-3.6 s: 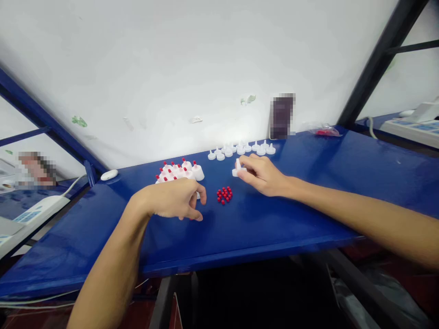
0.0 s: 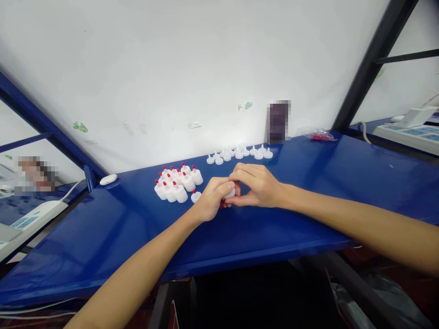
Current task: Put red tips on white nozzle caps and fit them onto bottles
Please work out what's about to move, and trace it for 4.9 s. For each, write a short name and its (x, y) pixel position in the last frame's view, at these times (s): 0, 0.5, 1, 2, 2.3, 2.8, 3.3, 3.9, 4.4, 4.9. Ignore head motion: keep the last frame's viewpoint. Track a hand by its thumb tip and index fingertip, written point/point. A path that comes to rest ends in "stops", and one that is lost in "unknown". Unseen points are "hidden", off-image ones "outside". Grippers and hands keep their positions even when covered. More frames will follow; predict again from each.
white nozzle cap: (230, 191) (200, 172) (181, 163) (189, 183) (191, 188) (194, 194) stops
white nozzle cap: (259, 155) (259, 155) (259, 155) (249, 163) (246, 165) (236, 173) (234, 176) stops
small red tip: hidden hidden hidden (192, 169) (187, 179) (192, 188) stops
small red tip: hidden hidden hidden hidden hidden hidden hidden hidden (219, 201) (217, 174)
left hand: (237, 183)/(237, 200) (203, 156)/(207, 173) (185, 147)/(182, 161) (202, 171)/(202, 179) (198, 187)/(199, 190) (198, 170)/(197, 171) (213, 169)/(200, 180) (220, 191)/(207, 190) (218, 207)/(221, 209) (217, 176)/(217, 175)
right hand: (225, 201)/(230, 186) (237, 179)/(235, 182) (237, 182)/(231, 183) (248, 169)/(248, 155) (241, 174)/(237, 161) (237, 183)/(227, 173) (237, 177)/(230, 164) (236, 182)/(234, 173) (236, 180)/(231, 170) (233, 181)/(231, 174)

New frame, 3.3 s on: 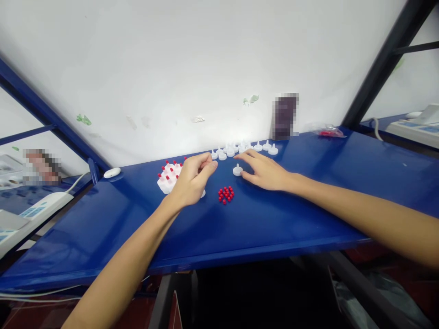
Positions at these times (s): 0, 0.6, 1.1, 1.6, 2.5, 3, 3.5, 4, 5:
white nozzle cap: (237, 171) (237, 171) (237, 171) (235, 172) (235, 172) (235, 172) (236, 169) (237, 170) (223, 173)
small red tip: hidden hidden (221, 196) (220, 169) (228, 171) (229, 171) (228, 169) (229, 167) hidden
left hand: (217, 163)/(203, 174) (223, 186)/(210, 185) (221, 202)/(224, 205) (220, 171)/(221, 170) (229, 175)/(227, 175) (229, 172)/(227, 175) (229, 172)/(227, 174) (229, 168)/(226, 172) (225, 160)/(229, 172)
right hand: (241, 173)/(233, 159) (239, 178)/(237, 169) (239, 176)/(234, 166) (236, 177)/(234, 170) (238, 179)/(233, 169) (240, 179)/(234, 169) (241, 177)/(234, 166) (240, 176)/(232, 166) (229, 178)/(225, 164)

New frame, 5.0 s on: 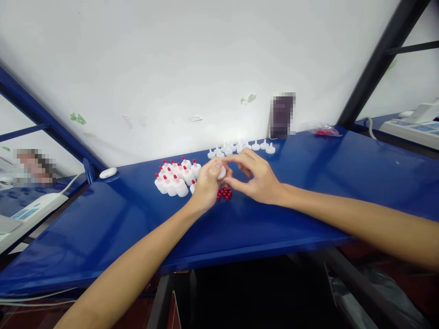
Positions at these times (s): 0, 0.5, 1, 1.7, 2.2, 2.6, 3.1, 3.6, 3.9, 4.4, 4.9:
white nozzle cap: (221, 172) (183, 154) (188, 168) (194, 182) (194, 181) (190, 183) hidden hidden hidden hidden hidden
white nozzle cap: (256, 146) (256, 146) (256, 146) (256, 146) (256, 146) (256, 146) (253, 152) (251, 157) (244, 166) (242, 166) (237, 178)
small red tip: hidden hidden (184, 148) (191, 176) (192, 176) hidden hidden hidden hidden hidden hidden
small red tip: hidden hidden hidden hidden hidden hidden hidden hidden hidden (233, 199) (230, 169)
left hand: (223, 159)/(227, 171) (184, 140)/(183, 154) (193, 149)/(195, 160) (199, 179)/(200, 179) (200, 180)/(199, 175) (202, 165)/(200, 168) (230, 180)/(224, 191) (225, 200)/(228, 195) (225, 202)/(228, 200) (231, 201)/(232, 203) (230, 171)/(227, 169)
right hand: (227, 177)/(223, 163) (238, 169)/(230, 164) (237, 178)/(229, 177) (236, 179)/(230, 181) (241, 170)/(237, 170) (254, 155)/(248, 147) (251, 157)/(246, 144) (252, 156)/(250, 153) (243, 166)/(241, 160) (241, 169)/(243, 168) (231, 186)/(241, 178)

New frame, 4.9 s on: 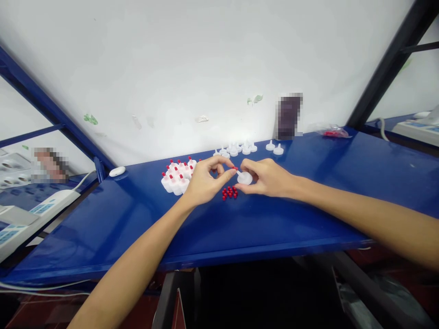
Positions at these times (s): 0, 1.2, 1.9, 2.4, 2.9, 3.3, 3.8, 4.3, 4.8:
white nozzle cap: (244, 178) (232, 165) (220, 160) (217, 158) (223, 158) (240, 169) (241, 172) (245, 175) (244, 177)
white nozzle cap: (279, 151) (279, 151) (277, 151) (277, 151) (258, 169) (255, 161) hidden hidden hidden
small red tip: (236, 169) hidden hidden hidden hidden (242, 183) (242, 185) (244, 190) (245, 189)
left hand: (237, 171)/(234, 169) (234, 162)/(238, 169) (231, 160)/(231, 159) (227, 161)/(226, 158) (227, 164)/(226, 160) (247, 190)/(246, 164) (244, 187)/(244, 170) (255, 204)/(249, 177) (259, 205)/(247, 178)
right hand: (237, 186)/(247, 179) (242, 169)/(236, 155) (275, 151)/(283, 152) (270, 153)/(281, 151) (254, 172)/(266, 173) (248, 167)/(261, 160) (239, 194)/(240, 171) (239, 196)/(243, 182) (238, 198)/(249, 190)

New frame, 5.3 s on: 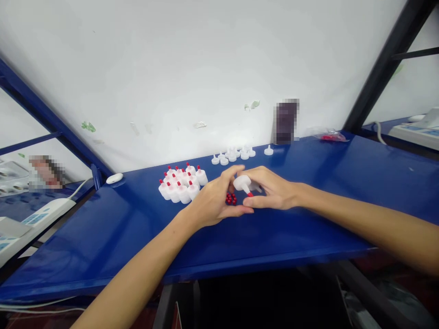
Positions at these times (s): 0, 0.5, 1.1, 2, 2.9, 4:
white nozzle cap: (242, 184) (232, 181) (231, 191) (226, 184) (231, 180) hidden
small red tip: (250, 195) (245, 182) (243, 188) (241, 179) hidden hidden
left hand: (253, 209)/(245, 173) (240, 190)/(232, 179) (246, 199)/(229, 194) (237, 188)/(229, 182) (241, 181)/(244, 177) outside/(265, 309)
right hand: (241, 207)/(242, 196) (242, 188)/(242, 188) (242, 191)/(249, 198) (238, 185)/(239, 188) (238, 182)/(241, 186) (248, 186)/(252, 186)

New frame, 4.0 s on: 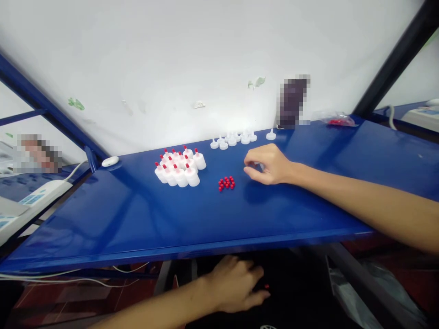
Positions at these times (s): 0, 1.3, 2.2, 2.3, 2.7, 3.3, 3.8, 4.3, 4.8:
white nozzle cap: hidden (228, 151) (229, 161) (230, 162) (231, 158) (231, 157) (221, 153) (224, 152) (219, 152)
left hand: (267, 302)/(256, 283) (249, 145)/(242, 153) (229, 144)/(240, 154) (234, 147)/(242, 156) (244, 157)/(243, 159) (248, 155)/(244, 160) (229, 147)/(226, 159) (242, 155)/(238, 150) (231, 146)/(231, 153)
right hand: (246, 170)/(251, 171) (248, 152)/(245, 148) (241, 160)/(240, 158) (241, 161)/(238, 158) (243, 163)/(241, 163) (243, 160)/(242, 161) (247, 155)/(246, 159) (245, 160)/(242, 163) (245, 163)/(240, 165)

